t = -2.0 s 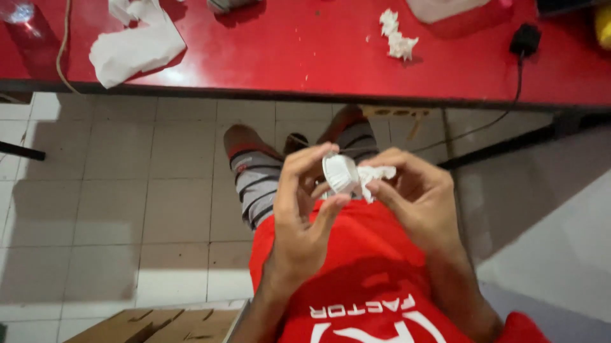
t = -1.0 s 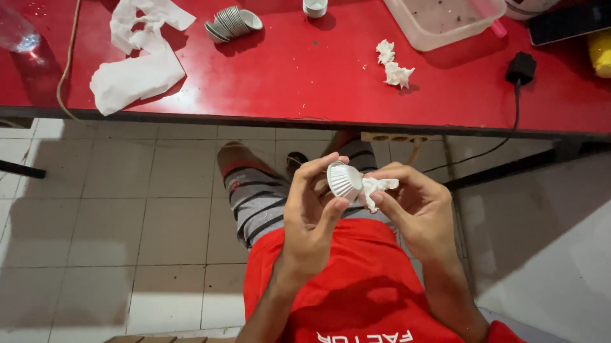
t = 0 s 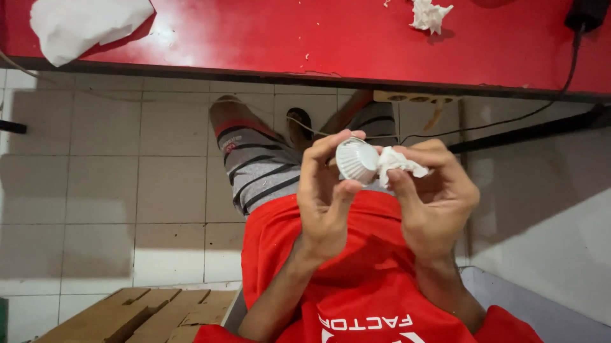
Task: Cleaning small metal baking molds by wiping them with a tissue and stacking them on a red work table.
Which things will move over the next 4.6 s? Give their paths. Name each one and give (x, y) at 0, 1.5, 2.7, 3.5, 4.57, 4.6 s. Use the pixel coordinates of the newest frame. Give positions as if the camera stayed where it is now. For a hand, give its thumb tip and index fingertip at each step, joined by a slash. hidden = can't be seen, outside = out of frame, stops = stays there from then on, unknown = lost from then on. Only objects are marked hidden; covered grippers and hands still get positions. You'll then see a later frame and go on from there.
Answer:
fluted metal baking mold: (356, 160) (341, 164) (367, 184) (374, 204) (377, 213) (380, 215)
crumpled white tissue: (397, 166) (376, 185) (387, 218) (387, 199) (422, 213) (425, 213)
left hand: (355, 184)/(347, 136) (342, 191)/(332, 143) (358, 214)/(363, 158) (372, 225)/(374, 172) (355, 233)/(372, 191) (361, 237)/(372, 193)
right hand: (383, 167)/(394, 153) (372, 181)/(380, 170) (378, 215)/(390, 201) (390, 189)/(387, 180) (420, 214)/(419, 201) (420, 213)/(422, 199)

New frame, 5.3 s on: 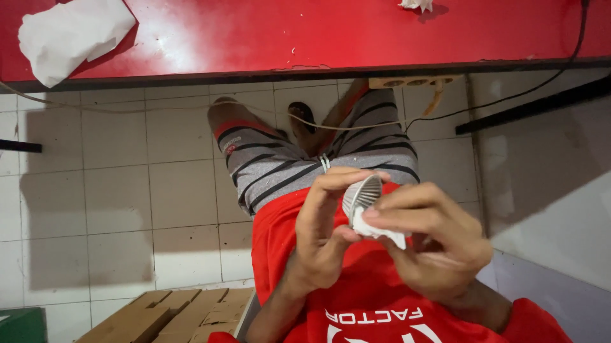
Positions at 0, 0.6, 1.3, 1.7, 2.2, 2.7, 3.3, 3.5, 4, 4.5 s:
fluted metal baking mold: (362, 196) (361, 213) (364, 224) (356, 213) (353, 203) (344, 186) (352, 178) (354, 177) (346, 170) (347, 161)
crumpled white tissue: (375, 228) (416, 179) (383, 179) (381, 195) (379, 191) (368, 198) (381, 173) (383, 170) (386, 178) (386, 158)
left hand: (353, 232)/(366, 179) (340, 235)/(370, 189) (372, 252)/(363, 205) (349, 247)/(348, 197) (349, 234)/(345, 182) (349, 217)/(330, 169) (359, 206)/(331, 163) (361, 202)/(328, 150) (353, 197)/(326, 147) (348, 185)/(336, 140)
right hand: (366, 221)/(372, 215) (400, 183)/(410, 168) (390, 184)/(375, 177) (382, 198)/(368, 196) (376, 191)/(367, 190) (365, 197)/(362, 187) (382, 174)/(371, 169) (385, 171)/(375, 167) (377, 183)/(381, 177) (377, 161)/(386, 155)

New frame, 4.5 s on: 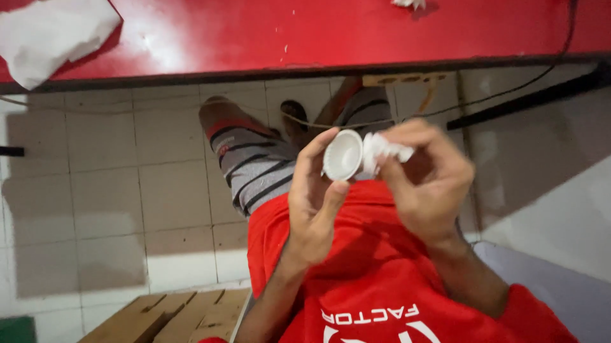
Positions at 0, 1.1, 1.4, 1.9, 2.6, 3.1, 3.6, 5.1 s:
fluted metal baking mold: (343, 155) (339, 153) (350, 152) (350, 160) (344, 169) (343, 152) (355, 165) (313, 123)
crumpled white tissue: (383, 152) (360, 164) (392, 156) (373, 167) (343, 148) (358, 140) (365, 133) (411, 56)
left hand: (345, 180)/(330, 133) (350, 174)/(338, 135) (362, 173)/(341, 127) (369, 187)/(345, 138) (362, 189)/(335, 153) (359, 190)/(344, 133) (341, 179)/(350, 143) (303, 137)/(306, 107)
right hand: (374, 155)/(383, 148) (363, 167)/(357, 153) (384, 157)/(388, 145) (372, 172)/(369, 162) (354, 151)/(337, 138) (351, 142)/(353, 131) (353, 140)/(355, 123) (409, 61)/(415, 42)

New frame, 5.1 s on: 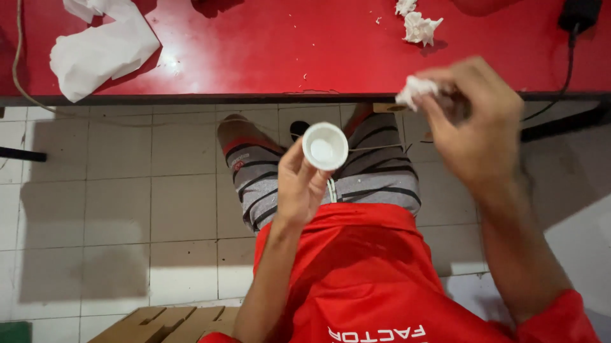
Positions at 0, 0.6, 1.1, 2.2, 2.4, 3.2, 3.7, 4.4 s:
fluted metal baking mold: (325, 147) (311, 65) (337, 43) outside outside outside stops
crumpled white tissue: (415, 91) (394, 39) (394, 39) hidden hidden hidden hidden hidden
left hand: (314, 159)/(318, 131) (304, 78)/(296, 48) (332, 61)/(315, 31) outside outside outside outside outside
right hand: (413, 96)/(418, 80) (372, 37)/outside (332, 64)/(345, 4) outside outside outside outside outside

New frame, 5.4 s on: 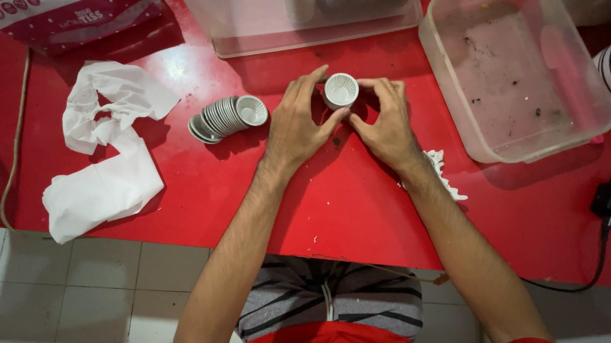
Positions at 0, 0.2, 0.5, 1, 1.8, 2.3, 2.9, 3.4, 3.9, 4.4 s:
fluted metal baking mold: (341, 90) (342, 90) (342, 90) (344, 93) (344, 94) (341, 100) (336, 98) outside outside outside
short stack of fluted metal molds: (339, 96) (340, 96) (340, 97) (341, 99) (342, 100) (340, 105) (335, 102) (293, 10) outside outside
left hand: (350, 112)/(327, 67) (347, 112)/(327, 66) (347, 111)/(328, 67) (348, 113)/(328, 65) (348, 117)/(328, 68) (344, 122)/(332, 67) (342, 119)/(325, 65) (311, 47)/outside outside outside
right hand: (351, 120)/(354, 82) (349, 122)/(353, 75) (351, 119)/(353, 82) (350, 121)/(352, 84) (350, 118)/(352, 80) (368, 115)/(359, 77) (365, 112)/(356, 79) (360, 112)/(351, 87) stops

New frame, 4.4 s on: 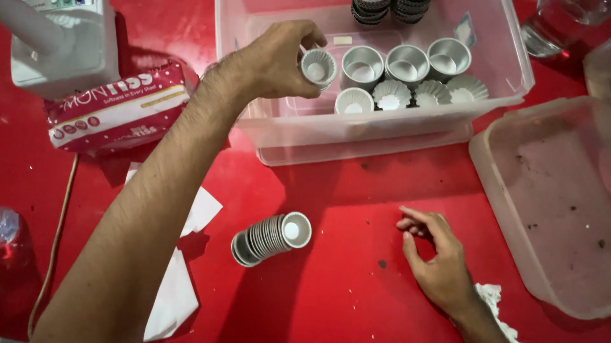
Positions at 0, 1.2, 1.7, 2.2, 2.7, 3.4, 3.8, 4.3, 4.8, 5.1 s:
fluted metal baking mold: (318, 67) (321, 83) (325, 88) (325, 88) (325, 88) (325, 88) hidden hidden hidden hidden
short stack of fluted metal molds: (318, 72) (320, 90) (324, 93) (324, 93) (324, 93) (324, 93) hidden hidden hidden hidden
smooth small metal mold: (296, 230) (296, 230) (296, 230) (296, 230) (298, 215) (301, 220) (308, 228) (343, 309) (341, 324) (341, 324)
left hand: (316, 91)/(322, 44) (305, 110)/(323, 58) (253, 31)/(233, 7) (306, 258)/(299, 198) (290, 235)/(290, 197) (298, 228)/(283, 204) (311, 234)/(290, 210) (338, 310)/(328, 274) (288, 234)/(273, 199) (288, 233)/(271, 206)
right hand: (407, 234)/(402, 209) (407, 231)/(400, 209) (407, 231)/(401, 211) (407, 240)/(396, 226) (429, 273)/(414, 273) (413, 298)/(398, 294) (402, 304)/(388, 295) outside outside outside

